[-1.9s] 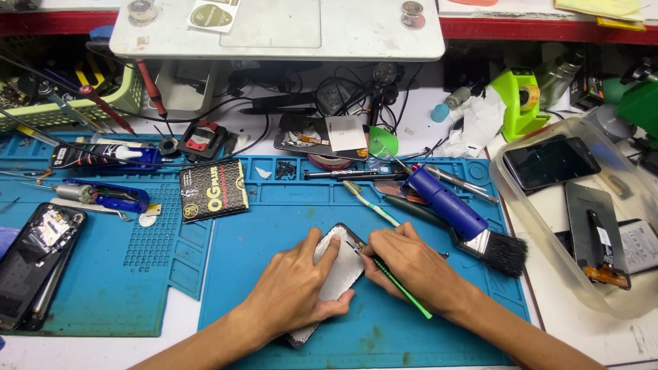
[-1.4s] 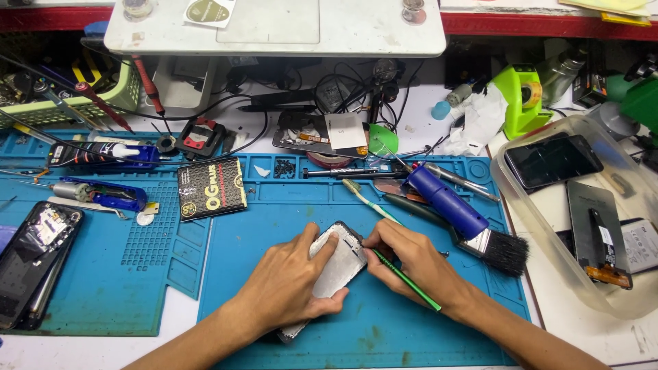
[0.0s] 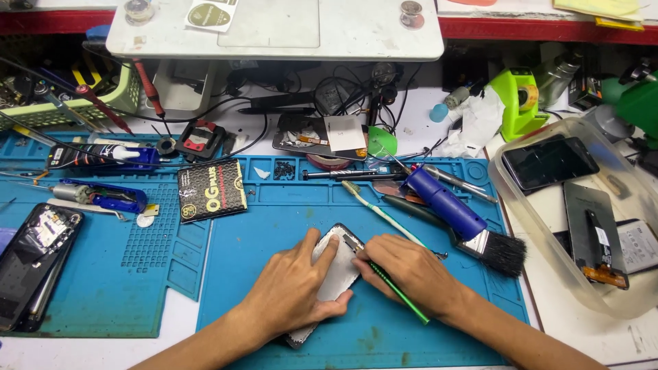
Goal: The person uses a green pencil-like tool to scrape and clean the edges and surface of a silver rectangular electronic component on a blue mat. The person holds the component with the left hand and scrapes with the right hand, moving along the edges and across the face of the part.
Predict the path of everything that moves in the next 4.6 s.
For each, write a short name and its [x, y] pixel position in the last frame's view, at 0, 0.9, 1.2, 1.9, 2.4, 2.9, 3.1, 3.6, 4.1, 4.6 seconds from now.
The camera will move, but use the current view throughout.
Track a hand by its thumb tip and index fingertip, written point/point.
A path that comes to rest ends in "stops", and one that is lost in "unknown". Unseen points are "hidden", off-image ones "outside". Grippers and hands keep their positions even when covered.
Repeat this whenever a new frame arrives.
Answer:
silver phone frame: [319, 285] [318, 285] [317, 285] [318, 285] [318, 286] [320, 286] [320, 286] [331, 288] [332, 291] [331, 293]
green craft knife: [392, 285] [391, 288] [389, 285] [387, 279] [388, 281] [390, 281] [399, 269] [409, 258] [393, 289] [389, 281]
left hand: [350, 296]/[335, 239] [349, 298]/[336, 241] [351, 297]/[335, 240] [351, 297]/[336, 239] [351, 298]/[337, 241] [352, 299]/[338, 242] [351, 299]/[338, 240] [355, 302]/[353, 248] stops
right hand: [356, 264]/[373, 267] [361, 262]/[373, 269] [359, 262]/[371, 266] [356, 256]/[368, 259] [357, 258]/[368, 264] [360, 261]/[370, 265] [367, 252]/[370, 248] [364, 241]/[366, 237] [366, 242]/[381, 247] [363, 244]/[376, 243]

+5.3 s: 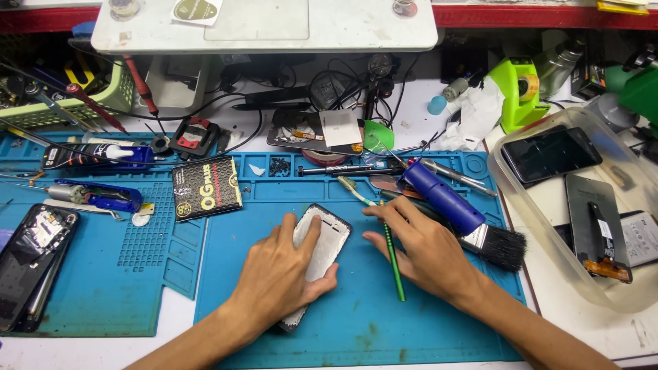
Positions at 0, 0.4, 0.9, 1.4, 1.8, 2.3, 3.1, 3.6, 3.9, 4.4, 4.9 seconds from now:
green craft knife: [392, 252] [386, 275] [388, 275] [389, 276] [390, 272] [394, 270] [393, 273] [385, 267] [388, 266] [397, 272] [399, 271]
left hand: [337, 268]/[316, 217] [340, 271]/[321, 221] [340, 271]/[321, 222] [339, 271]/[321, 222] [337, 271]/[324, 221] [336, 272]/[325, 220] [337, 275]/[327, 223] stops
right hand: [367, 239]/[366, 211] [356, 260]/[360, 256] [359, 256]/[367, 254] [362, 256]/[369, 254] [361, 252]/[376, 257] [366, 250]/[373, 255] [364, 250]/[374, 256] [355, 250]/[365, 252] [359, 251]/[365, 252] [363, 250]/[372, 256] [367, 249]/[378, 255]

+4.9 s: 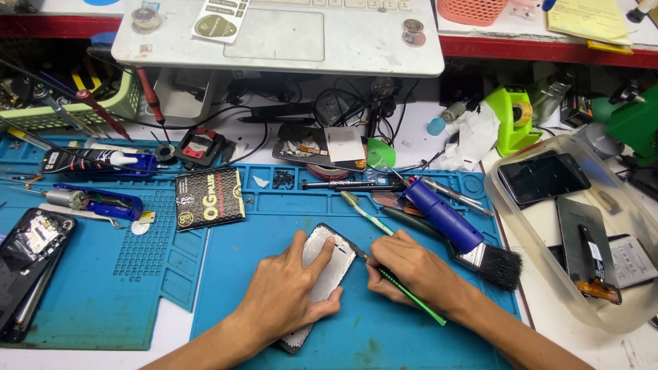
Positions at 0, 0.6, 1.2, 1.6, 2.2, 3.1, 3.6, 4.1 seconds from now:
green craft knife: [402, 288] [400, 289] [403, 289] [392, 286] [392, 286] [386, 286] [390, 289] [384, 287]
left hand: [342, 292]/[332, 241] [343, 293]/[333, 241] [342, 294]/[335, 241] [343, 295]/[335, 242] [346, 297]/[336, 243] [349, 305]/[342, 250] stops
right hand: [370, 264]/[382, 271] [367, 265]/[379, 273] [368, 265]/[384, 274] [362, 266]/[371, 272] [359, 265]/[369, 269] [353, 266]/[367, 269] [355, 267]/[371, 271] [351, 263]/[365, 268]

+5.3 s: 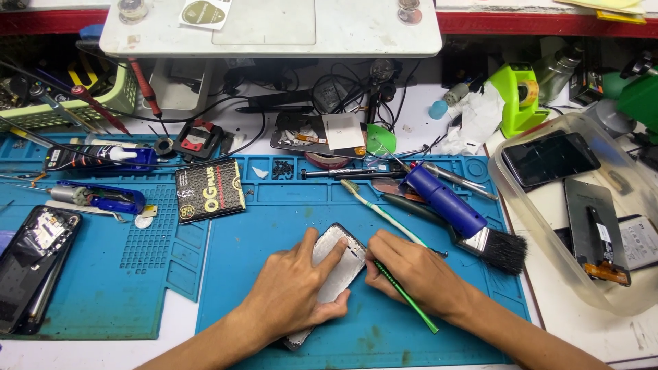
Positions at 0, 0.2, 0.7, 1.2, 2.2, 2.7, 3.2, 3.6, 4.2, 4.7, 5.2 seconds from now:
green craft knife: [400, 291] [393, 281] [398, 282] [395, 278] [394, 256] [397, 293] [396, 286] [394, 286] [389, 280] [384, 275] [390, 279]
right hand: [370, 263]/[375, 265] [360, 257]/[372, 258] [364, 259]/[376, 264] [360, 254]/[371, 260] [359, 251]/[361, 249] [366, 265]/[373, 268] [364, 260]/[371, 265] [363, 259]/[371, 266] [357, 255]/[367, 262] [353, 254]/[364, 257] [357, 257]/[371, 261]

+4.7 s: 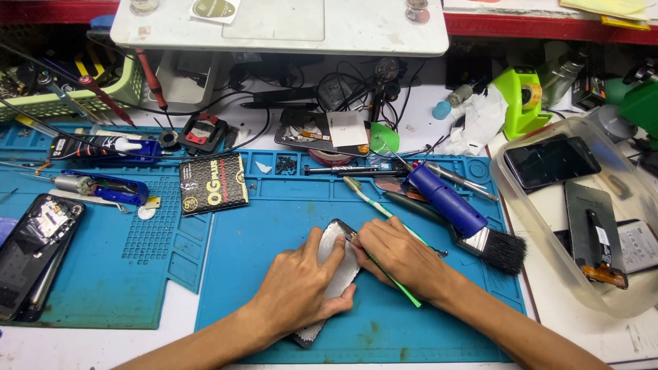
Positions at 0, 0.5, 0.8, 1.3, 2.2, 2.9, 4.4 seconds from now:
green craft knife: [385, 271] [391, 275] [390, 272] [386, 272] [402, 273] [390, 268] [401, 272]
left hand: [353, 289]/[342, 239] [354, 289]/[344, 236] [355, 290]/[344, 237] [354, 291]/[345, 237] [349, 292]/[343, 238] [350, 291]/[342, 238] [339, 254]/[337, 236]
right hand: [354, 249]/[366, 253] [358, 253]/[372, 257] [357, 250]/[370, 254] [353, 249]/[366, 254] [365, 253]/[372, 250] [357, 248]/[367, 248] [359, 270]/[355, 261]

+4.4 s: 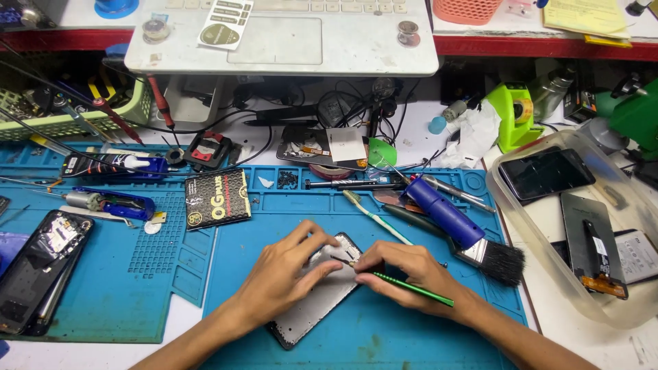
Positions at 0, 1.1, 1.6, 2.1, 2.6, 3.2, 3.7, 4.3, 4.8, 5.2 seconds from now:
silver phone frame: [317, 291] [316, 291] [319, 291] [308, 277] [308, 280] [309, 280] [310, 278] [313, 288] [322, 289] [321, 299]
green craft knife: [400, 283] [399, 281] [392, 271] [388, 256] [388, 256] [388, 256] [388, 256] [385, 252] [433, 246] [412, 275]
green and white toothbrush: [391, 229] [391, 229] [391, 229] [390, 226] [380, 236] [377, 237] [404, 230] stops
left hand: [340, 266]/[337, 248] [359, 313]/[334, 237] [348, 304]/[330, 236] [335, 290]/[317, 223] [337, 287]/[313, 228] [338, 287]/[314, 229] [339, 288]/[313, 230] [326, 267]/[325, 240] [333, 261]/[344, 226] [337, 264]/[351, 236]
right hand: [359, 281]/[354, 272] [363, 268]/[372, 261] [364, 258]/[367, 251] [390, 233]/[380, 213] [397, 251]/[363, 225] [387, 248]/[358, 227] [412, 243]/[385, 218] [367, 257]/[370, 226] [418, 230]/[392, 216] [374, 259]/[374, 249]

